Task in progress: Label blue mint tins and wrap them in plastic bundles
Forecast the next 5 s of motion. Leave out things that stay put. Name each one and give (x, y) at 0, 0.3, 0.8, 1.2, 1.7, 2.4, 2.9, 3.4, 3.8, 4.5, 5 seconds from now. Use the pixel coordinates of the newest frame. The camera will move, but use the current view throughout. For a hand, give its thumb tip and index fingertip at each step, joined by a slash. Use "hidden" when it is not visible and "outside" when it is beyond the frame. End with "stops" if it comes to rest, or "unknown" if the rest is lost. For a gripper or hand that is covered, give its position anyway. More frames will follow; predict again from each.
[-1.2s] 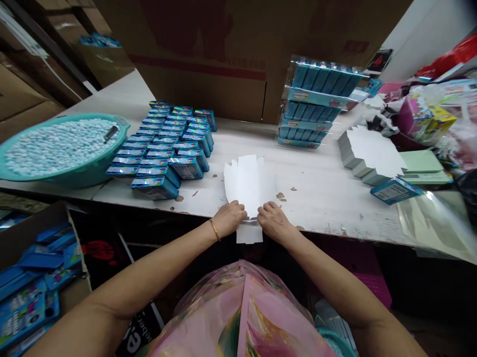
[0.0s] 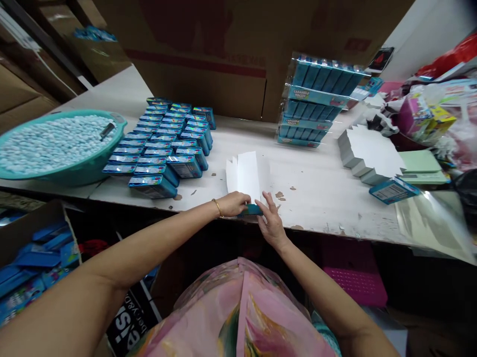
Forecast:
white and blue cardboard tray blank: (248, 180) (248, 182) (243, 190) (243, 195) (246, 228) (248, 229) (245, 231) (245, 232) (246, 233) (244, 196) (246, 198)
left hand: (245, 208)/(249, 208) (248, 214)/(248, 215) (248, 226)/(247, 227) (235, 174)/(230, 166) (230, 192)/(236, 189) (243, 191)/(244, 195) (244, 194)/(242, 188) (242, 177)/(242, 194) (243, 186)/(239, 195) (238, 212)/(243, 198) (241, 212)/(234, 212)
right hand: (263, 216)/(255, 201) (262, 216)/(255, 200) (263, 219)/(257, 199) (246, 190)/(241, 190) (247, 195)/(240, 191) (260, 194)/(253, 191) (257, 195)/(256, 177) (255, 186)/(256, 195) (249, 202)/(247, 198) (262, 197)/(263, 185) (252, 215)/(258, 211)

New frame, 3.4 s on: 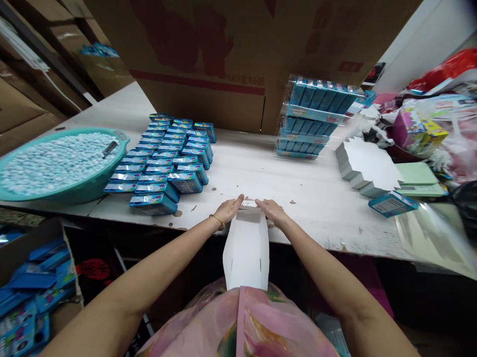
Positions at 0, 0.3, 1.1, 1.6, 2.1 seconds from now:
white and blue cardboard tray blank: (247, 250) (247, 251) (245, 213) (247, 213) (246, 218)
left hand: (243, 194)/(243, 210) (244, 203)/(240, 210) (239, 229)/(245, 215) (242, 229)/(235, 228) (238, 204)/(238, 203)
right hand: (256, 202)/(257, 210) (250, 218)/(248, 214) (263, 213)/(264, 201) (253, 231)/(259, 227) (267, 206)/(262, 204)

